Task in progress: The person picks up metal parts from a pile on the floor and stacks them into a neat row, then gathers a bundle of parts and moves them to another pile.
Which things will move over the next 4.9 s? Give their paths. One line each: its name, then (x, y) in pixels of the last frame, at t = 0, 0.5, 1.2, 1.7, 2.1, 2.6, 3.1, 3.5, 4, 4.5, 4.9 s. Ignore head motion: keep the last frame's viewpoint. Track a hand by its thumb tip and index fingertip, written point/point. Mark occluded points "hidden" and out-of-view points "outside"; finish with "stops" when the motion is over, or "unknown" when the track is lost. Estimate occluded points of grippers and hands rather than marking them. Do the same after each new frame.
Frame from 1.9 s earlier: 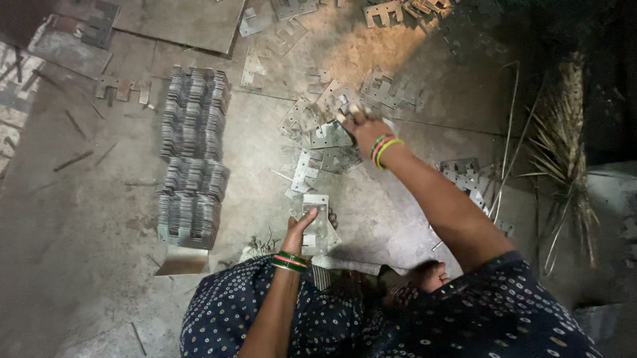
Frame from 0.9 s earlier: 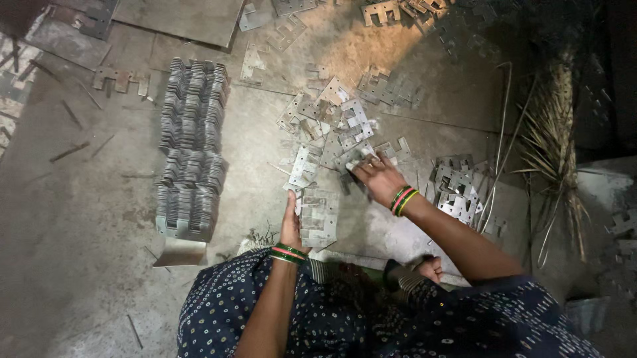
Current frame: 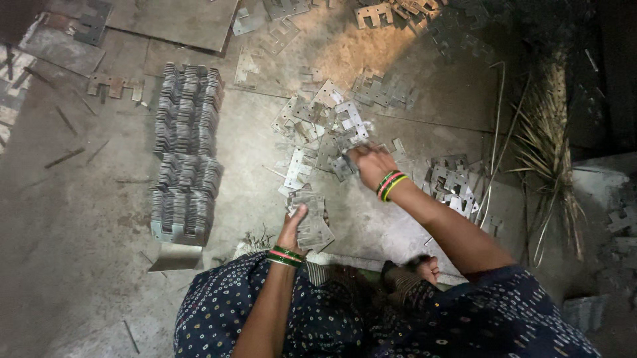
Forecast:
right hand: (364, 168)/(351, 153) (366, 190)/(356, 190) (362, 193)/(351, 183) (362, 224)/(369, 214) (349, 247)/(346, 222) (367, 216)/(362, 211) (386, 188)/(392, 169) (388, 182)/(377, 163) (385, 178)/(387, 168) (344, 158)/(329, 146) (374, 184)/(362, 172)

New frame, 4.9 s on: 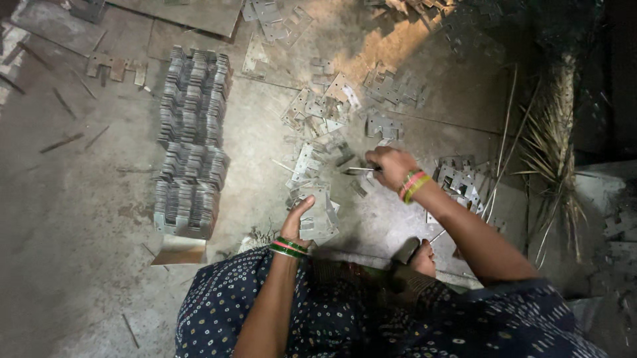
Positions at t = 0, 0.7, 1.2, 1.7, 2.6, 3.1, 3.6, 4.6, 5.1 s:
stack of E-shaped metal plates: (316, 212) (322, 213) (320, 216) (323, 213) (314, 212) (313, 210) (301, 211) (305, 210) (307, 208)
left hand: (310, 199)/(319, 195) (310, 197)/(321, 193) (318, 203)/(328, 201) (310, 201)/(323, 200) (296, 202)/(309, 197) (290, 197)/(309, 192) (283, 200)/(298, 194) (288, 198)/(305, 196) (289, 196)/(311, 194)
right hand: (379, 177)/(367, 164) (392, 182)/(384, 169) (400, 134)/(395, 119) (381, 148)/(382, 126) (360, 161)/(367, 148) (354, 184)/(359, 172) (357, 169)/(342, 156) (352, 185)/(349, 165) (346, 179)/(320, 165)

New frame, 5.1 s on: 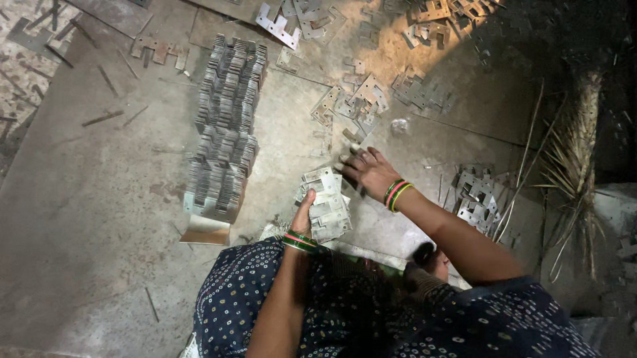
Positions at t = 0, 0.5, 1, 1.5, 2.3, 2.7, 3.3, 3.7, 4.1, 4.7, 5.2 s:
stack of E-shaped metal plates: (325, 204) (328, 204) (332, 207) (352, 209) (358, 201) (359, 199) (364, 203) (310, 210) (212, 214) (206, 205) (201, 207)
left hand: (310, 191)/(330, 191) (315, 191)/(330, 187) (337, 200)/(341, 194) (372, 219)/(356, 200) (333, 170)/(341, 157) (346, 178)/(345, 162) (343, 220)/(348, 174) (293, 235)/(288, 168) (195, 243)/(190, 182) (188, 224)/(190, 207) (179, 221)/(165, 195)
right hand: (367, 179)/(343, 163) (390, 186)/(386, 175) (353, 212)/(359, 171) (363, 224)/(373, 185) (360, 220)/(376, 174) (359, 220)/(381, 176) (368, 220)/(376, 183) (317, 233)/(325, 188) (239, 238)/(241, 194) (234, 229)/(227, 223) (243, 235)/(228, 214)

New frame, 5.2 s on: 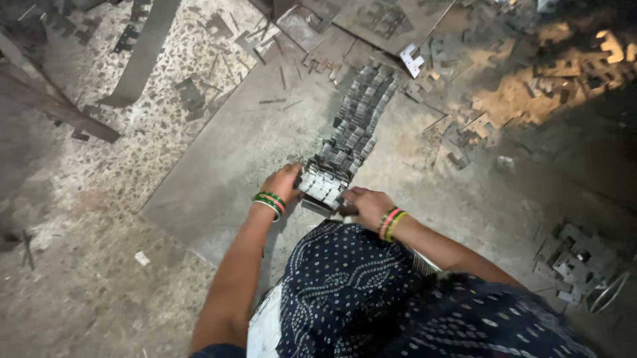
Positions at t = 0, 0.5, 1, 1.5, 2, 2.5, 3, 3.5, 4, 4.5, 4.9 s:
left hand: (300, 193)/(298, 169) (314, 137)/(315, 137) (315, 151)/(313, 146) (319, 153)/(314, 147) (322, 155)/(313, 143) (323, 157)/(314, 137) (324, 139)/(315, 128) (330, 132)/(324, 123) (327, 109)/(324, 103) (340, 88)/(344, 86) (351, 40)/(360, 42)
right hand: (350, 219)/(343, 198) (398, 162)/(399, 143) (353, 177)/(357, 163) (343, 192)/(347, 164) (338, 199)/(352, 168) (330, 213)/(345, 176) (350, 169)/(363, 147) (343, 176)/(360, 149) (388, 147)/(400, 133) (364, 129)/(388, 116) (409, 84)/(427, 75)

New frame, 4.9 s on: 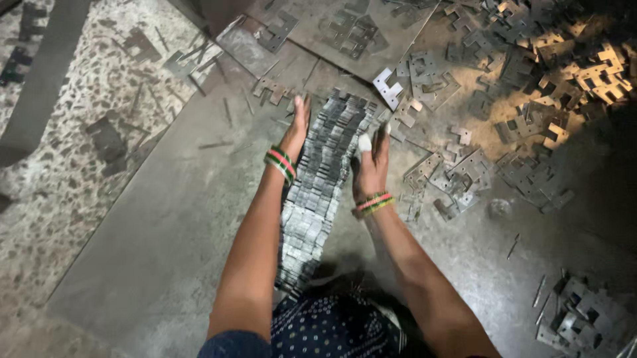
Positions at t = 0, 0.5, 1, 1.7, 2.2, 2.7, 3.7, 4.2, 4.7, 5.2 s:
long row of stacked metal plates: (320, 181) (324, 179) (316, 188) (306, 177) stops
pair of thin metal rods: hidden hidden hidden hidden outside outside outside outside outside (492, 95)
small bunch of dark metal plates: hidden hidden hidden hidden outside outside (492, 302) (439, 272) (385, 250) (379, 249)
left hand: (297, 99)/(309, 95) (314, 80)/(327, 82) (286, 157)/(292, 144) (254, 215)/(261, 197) (455, 341)/(446, 307) outside/(484, 337) (484, 291)/(483, 286) (442, 273)/(442, 259) (391, 250)/(389, 232) (386, 244)/(388, 229)
right hand: (365, 144)/(384, 129) (355, 122)/(378, 108) (321, 173)/(343, 155) (426, 225)/(438, 211) outside outside/(507, 349) (531, 333)/(530, 312) outside outside (521, 143)/(531, 122)

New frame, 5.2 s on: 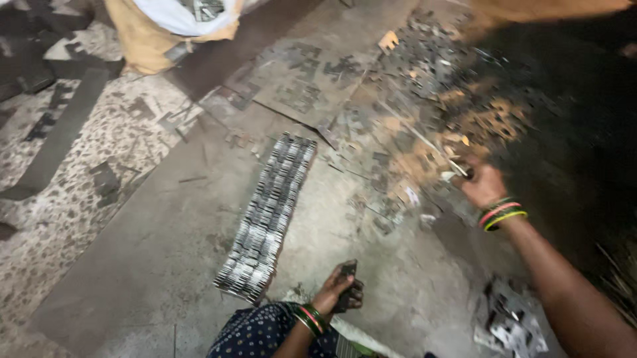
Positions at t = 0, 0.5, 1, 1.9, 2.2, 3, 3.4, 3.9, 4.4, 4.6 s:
pair of thin metal rods: (426, 141) (294, 66) (375, 120) (383, 134) (422, 148) (366, 148) (351, 153) (415, 158) (317, 95) (301, 75)
small bunch of dark metal plates: (346, 281) (358, 275) (356, 272) (352, 268) (356, 267) stops
left hand: (351, 275)/(353, 262) (362, 280)/(367, 264) (361, 278)/(366, 261) (359, 274)/(364, 258) (361, 275)/(366, 259) (361, 277)/(367, 260) stops
right hand: (452, 178)/(458, 161) (326, 100)/(331, 92) (418, 146)/(415, 132) (435, 159)/(431, 149) (470, 176)/(469, 162) (418, 188)/(417, 169) (400, 184)/(394, 168) (467, 212)/(470, 192) (368, 138)/(369, 122) (340, 109)/(346, 99)

